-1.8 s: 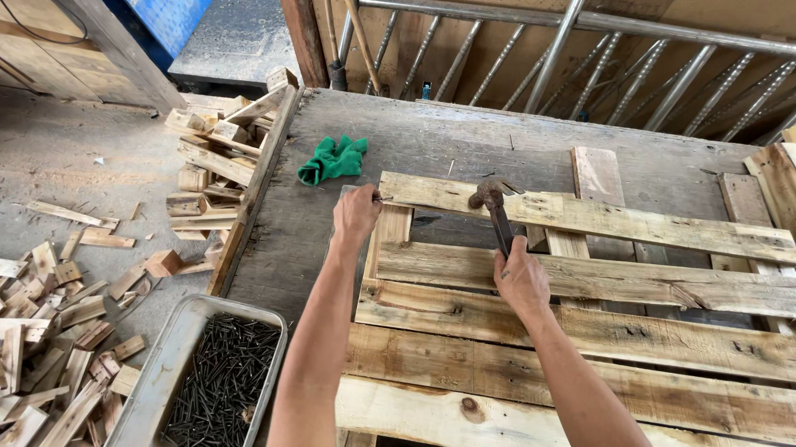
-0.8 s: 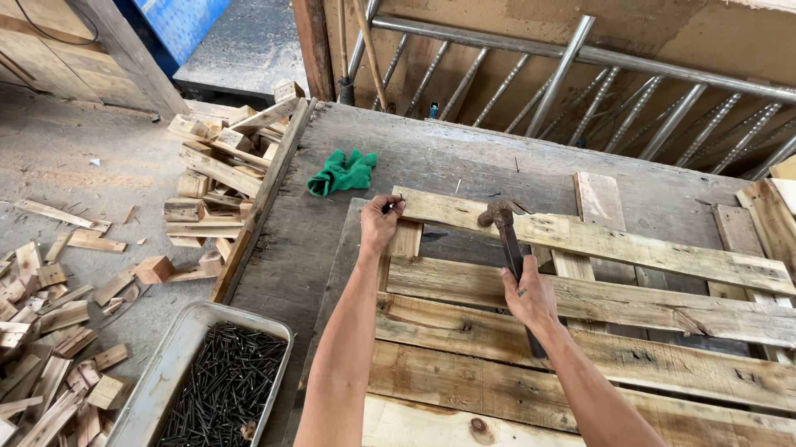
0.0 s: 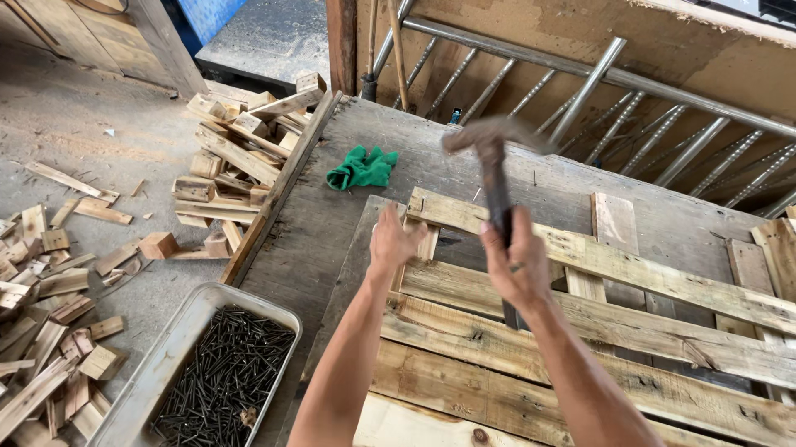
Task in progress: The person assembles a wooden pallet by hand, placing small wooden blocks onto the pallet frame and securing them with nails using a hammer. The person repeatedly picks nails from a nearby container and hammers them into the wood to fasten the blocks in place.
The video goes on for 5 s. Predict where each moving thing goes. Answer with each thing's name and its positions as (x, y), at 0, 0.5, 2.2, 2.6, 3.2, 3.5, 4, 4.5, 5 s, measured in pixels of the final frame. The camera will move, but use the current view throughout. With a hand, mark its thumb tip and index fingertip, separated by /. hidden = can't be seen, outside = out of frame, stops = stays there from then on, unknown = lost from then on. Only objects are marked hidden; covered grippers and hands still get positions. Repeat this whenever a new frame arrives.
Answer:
rusty claw hammer: (496, 192) (475, 203) (496, 230) (454, 225) (453, 232) (517, 289) (526, 351) (520, 355) (531, 238)
dark nail: hidden hidden hidden hidden hidden hidden (377, 229) (432, 197) (431, 201)
left hand: (430, 222)/(400, 203) (435, 257)/(399, 253) (430, 250)/(397, 246) (431, 256)/(397, 250) (424, 249)/(394, 244) (422, 252)/(392, 248) (386, 223)/(385, 225) (435, 187)/(428, 182) (432, 195)/(428, 192)
right hand: (486, 229)/(497, 227) (468, 232)/(479, 228) (490, 253)/(503, 252) (472, 232)/(490, 217) (459, 260)/(472, 252) (511, 313)/(515, 317) (521, 386)/(536, 386) (517, 391)/(526, 395) (512, 281)/(520, 276)

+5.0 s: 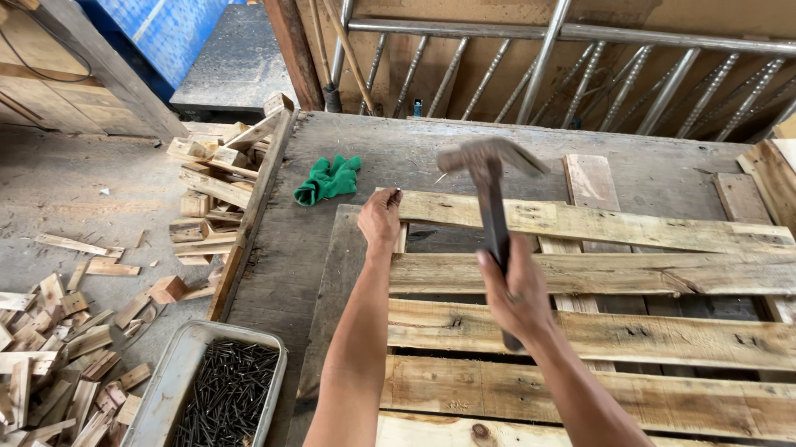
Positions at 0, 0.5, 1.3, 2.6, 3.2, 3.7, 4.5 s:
rusty claw hammer: (493, 214) (459, 179) (577, 161) (432, 216) (438, 219) (524, 164) (447, 225)
left hand: (398, 190)/(394, 188) (393, 209)/(378, 195) (387, 254)/(374, 261) (386, 251)/(375, 257) (386, 254)/(375, 257) (384, 252)/(376, 258) (382, 247)/(375, 255)
right hand: (481, 261)/(491, 253) (455, 218)/(465, 214) (524, 174)/(540, 152) (454, 228)/(477, 205) (446, 229)/(469, 211) (474, 183)/(490, 169) (456, 257)/(468, 255)

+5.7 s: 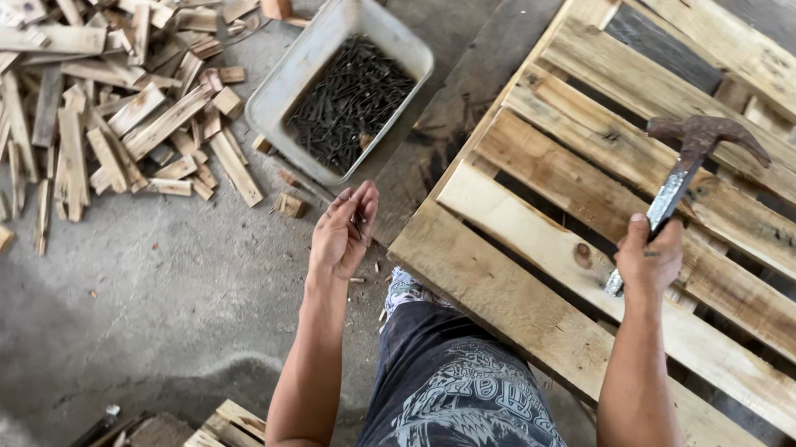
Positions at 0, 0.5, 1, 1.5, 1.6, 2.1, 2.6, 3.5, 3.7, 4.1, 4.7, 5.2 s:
rusty claw hammer: (674, 186) (741, 256) (547, 333) (550, 353) (549, 356) (531, 379) (479, 318) outside (456, 307) outside outside outside
dark nail: (359, 220) (355, 273) (383, 268) (416, 229) (416, 233) (428, 233) (434, 238) (442, 241) (442, 241) (442, 241) (442, 241) hidden
left hand: (347, 203)/(353, 191) (358, 269)/(353, 261) (380, 258)/(388, 250) (420, 234)/(414, 227) (424, 236)/(416, 229) (433, 240)/(425, 233) (439, 246)/(436, 238) (489, 176)/(473, 153) (487, 183)/(474, 161) (484, 197)/(481, 169) (486, 203)/(483, 160) (486, 200)/(488, 164)
right hand: (638, 218)/(645, 231) (679, 275)/(693, 270) (529, 361)/(540, 361) (527, 368)/(528, 366) (524, 372)/(526, 368) (495, 403)/(504, 387) (458, 359)/(476, 340) outside/(529, 446) (458, 343)/(474, 336) outside outside outside

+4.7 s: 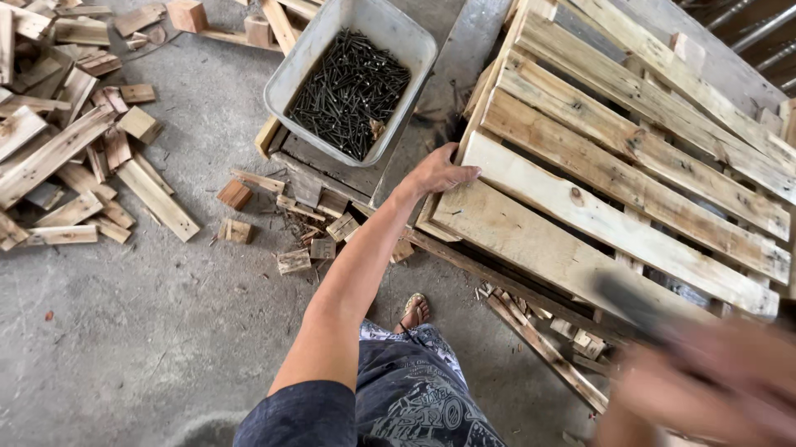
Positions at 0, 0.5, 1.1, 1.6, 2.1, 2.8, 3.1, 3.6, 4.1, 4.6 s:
rusty claw hammer: (696, 348) (747, 331) (725, 331) (745, 326) (697, 347) (735, 310) (559, 282) (518, 272) (483, 260) (718, 364)
left hand: (485, 173)/(461, 143) (483, 171)/(467, 146) (484, 167)/(466, 147) (480, 167)/(465, 146) (477, 166)/(466, 148) (477, 163)/(462, 146) (479, 158)/(466, 142) (476, 157)/(464, 146) (473, 153)/(464, 145) (471, 150)/(464, 142)
right hand: (650, 331)/(657, 308) (725, 398)/(724, 364) (691, 357)/(691, 335) (738, 387)/(726, 361) (695, 372)/(687, 348) (709, 383)/(704, 331) (533, 313)/(538, 309) (496, 301)/(506, 305) (492, 284)/(507, 278) (634, 324)/(631, 305)

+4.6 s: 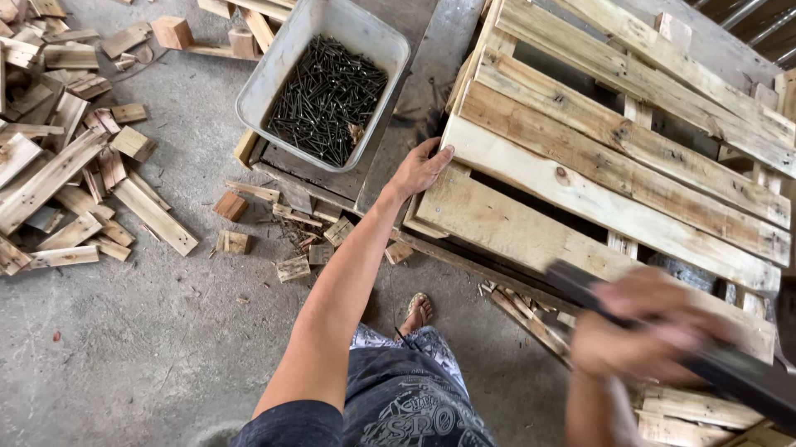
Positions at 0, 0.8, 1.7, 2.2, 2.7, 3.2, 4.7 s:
rusty claw hammer: (703, 354) (497, 292) (491, 295) (490, 298) (515, 289) (495, 249) (727, 342)
dark nail: hidden hidden (426, 164) (438, 175) (438, 190) (438, 196) (451, 201)
left hand: (454, 147)/(448, 139) (415, 172)/(410, 148) (422, 176)/(432, 167) (441, 181)/(445, 177) (446, 193)/(446, 189) (447, 199)/(446, 196) (420, 179)/(419, 168)
right hand: (616, 317)/(613, 298) (481, 313)/(476, 326) (492, 310)/(470, 305) (499, 309)/(474, 302) (507, 304)/(495, 299) (492, 276)/(502, 269) (734, 379)/(732, 345)

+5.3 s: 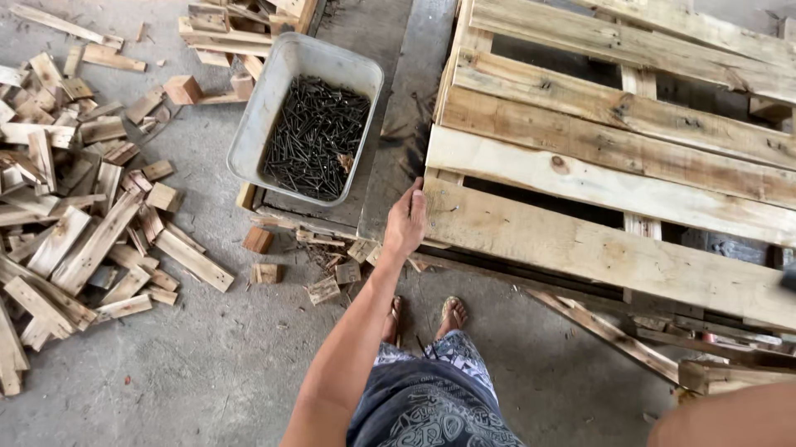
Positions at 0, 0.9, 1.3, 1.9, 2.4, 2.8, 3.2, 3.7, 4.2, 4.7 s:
rusty claw hammer: (789, 276) (533, 247) (683, 334) (535, 256) (707, 326) (499, 266) (501, 266) (497, 271) (498, 269) (497, 264)
small bunch of dark nails: hidden hidden hidden hidden hidden hidden hidden hidden (337, 157) (314, 136)
left hand: (419, 191)/(417, 180) (421, 186)/(419, 173) (420, 189)/(419, 177) (421, 190)/(420, 179) (422, 187)/(421, 177) (422, 188)/(421, 178) (341, 143)/(335, 126) (326, 158)/(313, 144) (343, 151)/(322, 136) (318, 126)/(315, 117)
right hand: (730, 375)/(738, 343) (528, 293)/(538, 287) (591, 312)/(601, 295) (521, 284)/(542, 283) (693, 333)/(701, 314) (496, 311)/(511, 312) (480, 303)/(486, 307) (499, 286)/(476, 284) (494, 282)/(475, 281) (489, 281)/(472, 282)

